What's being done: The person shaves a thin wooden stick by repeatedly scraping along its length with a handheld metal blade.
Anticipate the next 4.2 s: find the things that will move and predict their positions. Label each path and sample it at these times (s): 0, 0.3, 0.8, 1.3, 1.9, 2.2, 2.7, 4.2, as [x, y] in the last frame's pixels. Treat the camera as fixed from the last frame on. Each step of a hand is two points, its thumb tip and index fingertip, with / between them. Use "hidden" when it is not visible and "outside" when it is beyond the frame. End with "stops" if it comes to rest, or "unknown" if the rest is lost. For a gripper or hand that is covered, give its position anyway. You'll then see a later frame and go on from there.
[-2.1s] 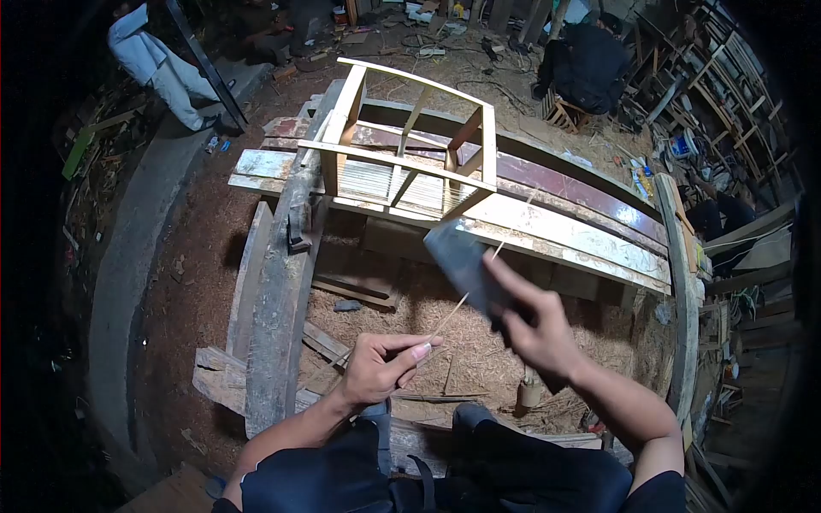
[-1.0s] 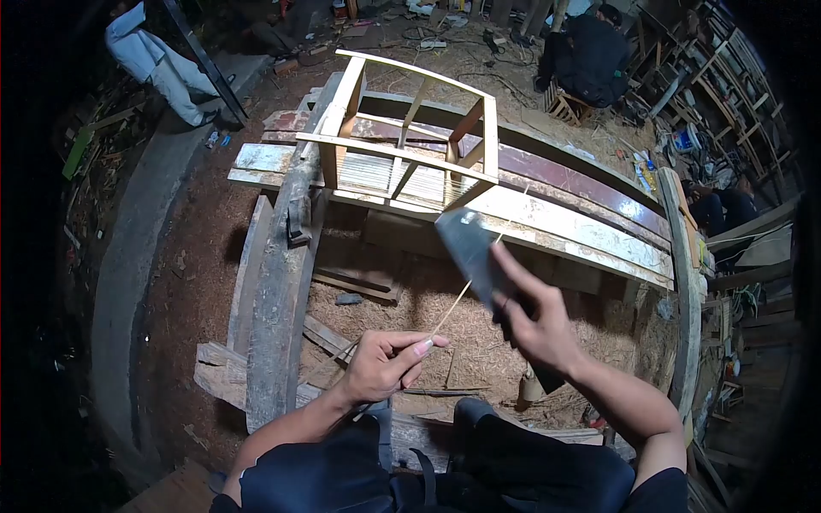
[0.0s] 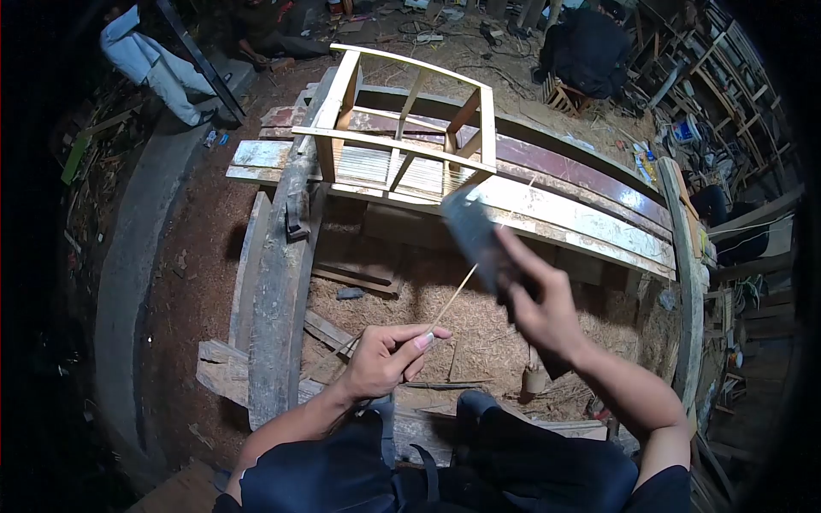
metal cleaver with dark handle: [488, 251] [494, 248] [471, 268] [461, 288] [463, 282] [467, 273] [496, 259] [519, 232]
thin wooden stick: [450, 303] [450, 302] [449, 301] [451, 308] [451, 308] [451, 306] [456, 307] [469, 307]
left hand: [427, 339]/[446, 333] [426, 338]/[448, 337] [426, 335]/[448, 336] [430, 336]/[447, 339] [430, 337]/[443, 335] [428, 337]/[442, 340] [425, 345]/[442, 354] [431, 350]/[441, 355]
right hand: [508, 301]/[489, 236] [514, 282]/[504, 219] [506, 295]/[485, 241] [501, 324]/[469, 263] [497, 305]/[477, 251] [497, 302]/[480, 249] [510, 283]/[509, 231] [529, 270]/[527, 208]

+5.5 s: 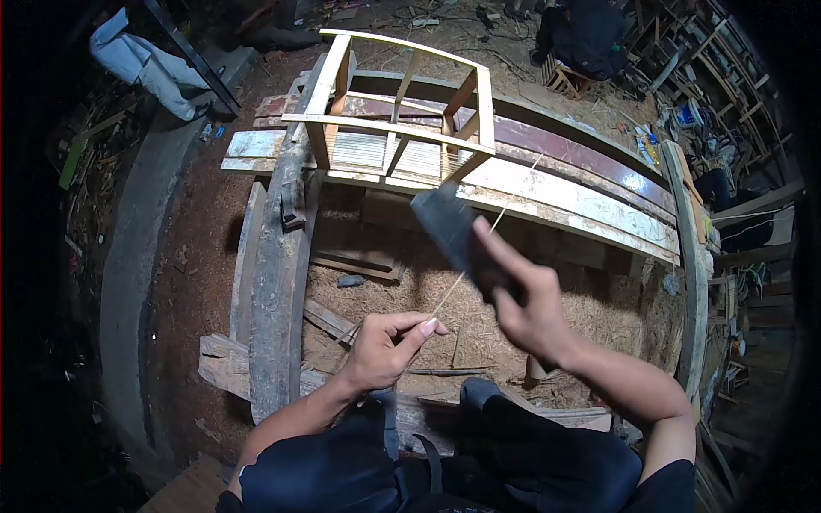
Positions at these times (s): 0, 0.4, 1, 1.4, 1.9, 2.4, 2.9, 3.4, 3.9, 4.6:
metal cleaver with dark handle: [466, 248] [464, 249] [443, 272] [470, 245] [456, 254] [436, 281] [478, 242] [484, 232] [478, 235] [445, 277]
left hand: [431, 326]/[442, 330] [433, 327]/[443, 328] [435, 325]/[446, 327] [430, 324]/[449, 328] [432, 322]/[445, 334] [433, 323]/[449, 331] [435, 326]/[449, 312] [432, 332]/[442, 314] [432, 326]/[443, 308] [432, 324]/[439, 306]
right hand: [499, 292]/[477, 222] [494, 291]/[477, 224] [482, 306]/[455, 247] [489, 277]/[480, 214] [483, 283]/[470, 223] [471, 306]/[449, 251] [498, 271]/[490, 216] [507, 270]/[489, 205] [508, 279]/[489, 207] [486, 313]/[454, 253]

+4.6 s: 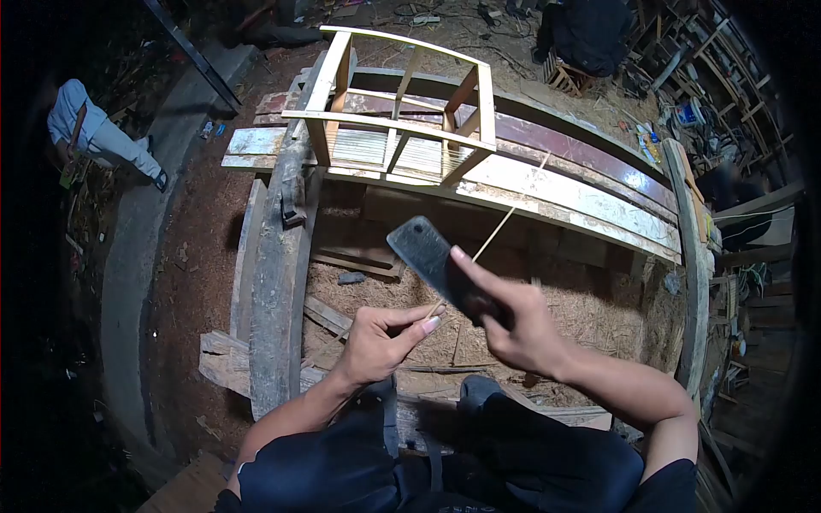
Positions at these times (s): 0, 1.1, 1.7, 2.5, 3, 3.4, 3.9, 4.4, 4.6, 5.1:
metal cleaver with dark handle: [445, 273] [460, 257] [475, 251] [474, 245] [471, 250] [465, 253] [507, 220] [495, 231] [462, 267] [450, 295]
right hand: [487, 310]/[454, 249] [498, 296]/[473, 231] [506, 284]/[491, 218] [503, 286]/[484, 232] [501, 293]/[483, 261] [496, 296]/[478, 268] [523, 254]/[517, 228] [515, 272]/[499, 241] [501, 304]/[481, 280] [486, 321]/[466, 300]

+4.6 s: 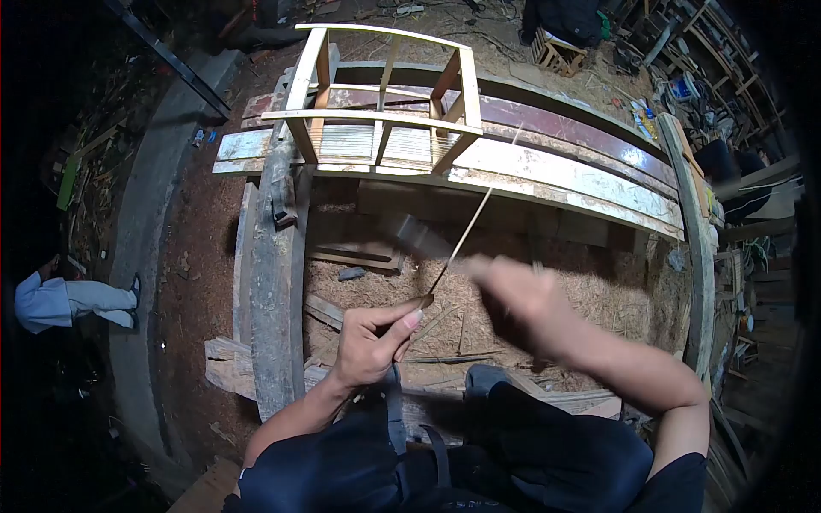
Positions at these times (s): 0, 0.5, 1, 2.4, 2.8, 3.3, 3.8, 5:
metal cleaver with dark handle: [449, 256] [438, 287] [476, 217] [447, 257] [476, 219] [459, 249] [440, 282] [445, 277]
left hand: [415, 318]/[426, 299] [415, 316]/[433, 311] [415, 313]/[428, 325] [418, 321]/[436, 305] [417, 322]/[438, 311] [417, 323]/[437, 318] [424, 322]/[438, 322] [417, 328]/[435, 289]
right hand: [493, 293]/[469, 269] [479, 312]/[455, 291] [501, 268]/[483, 238] [485, 299]/[468, 276] [500, 268]/[488, 243] [492, 289]/[477, 269] [481, 317]/[462, 294] [484, 311]/[464, 287]

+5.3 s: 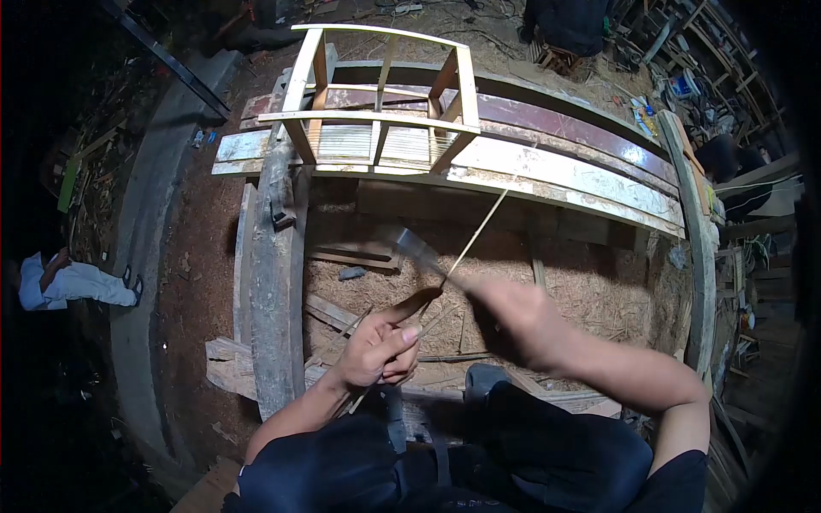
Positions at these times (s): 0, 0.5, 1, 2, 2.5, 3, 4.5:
metal cleaver with dark handle: [443, 269] [474, 224] [457, 255] [563, 191] [561, 195] [570, 193] [519, 199]
thin wooden stick: [445, 280] [439, 277] [440, 277] [463, 273] [451, 290] [441, 294] [450, 281]
left hand: [415, 330]/[433, 290] [410, 324]/[430, 286] [407, 325]/[432, 288] [413, 329]/[439, 301] [424, 308]/[435, 306] [411, 293]/[412, 309] [424, 323]/[439, 289]
right hand: [481, 304]/[465, 285] [498, 265]/[486, 239] [490, 300]/[472, 274] [527, 180]/[536, 175] [523, 189]/[533, 183] [533, 189]/[542, 185] [526, 219]/[531, 156]

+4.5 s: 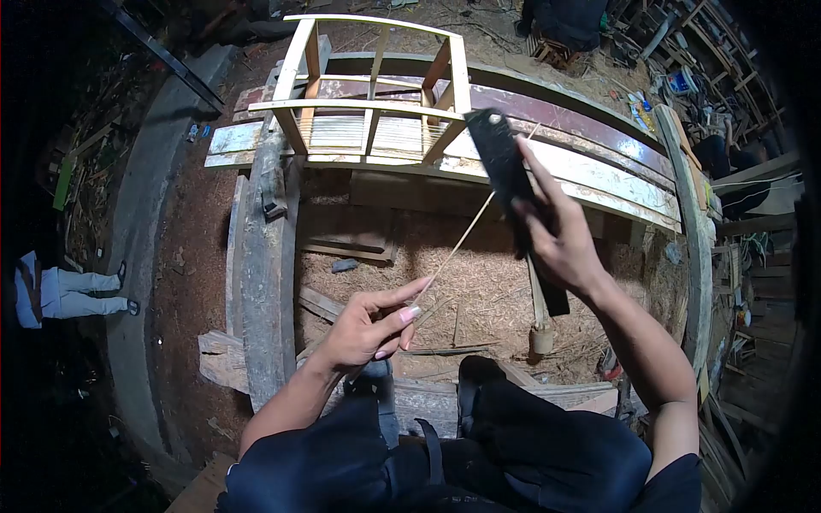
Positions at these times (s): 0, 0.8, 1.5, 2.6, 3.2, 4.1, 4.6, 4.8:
metal cleaver with dark handle: [511, 186] [465, 220] [451, 228] [480, 216] [485, 200] [487, 199] [465, 224] [429, 268]
left hand: [413, 313]/[429, 278] [406, 307]/[424, 276] [403, 301]/[422, 296] [407, 305]/[423, 319] [404, 305]/[422, 318] [401, 306]/[418, 320] stops
right hand: [518, 207]/[523, 141] [505, 257]/[478, 183] [489, 268]/[465, 190] [497, 241]/[490, 175] [499, 232]/[495, 165] [510, 244]/[501, 169] [499, 262]/[479, 186] [482, 295]/[443, 234]

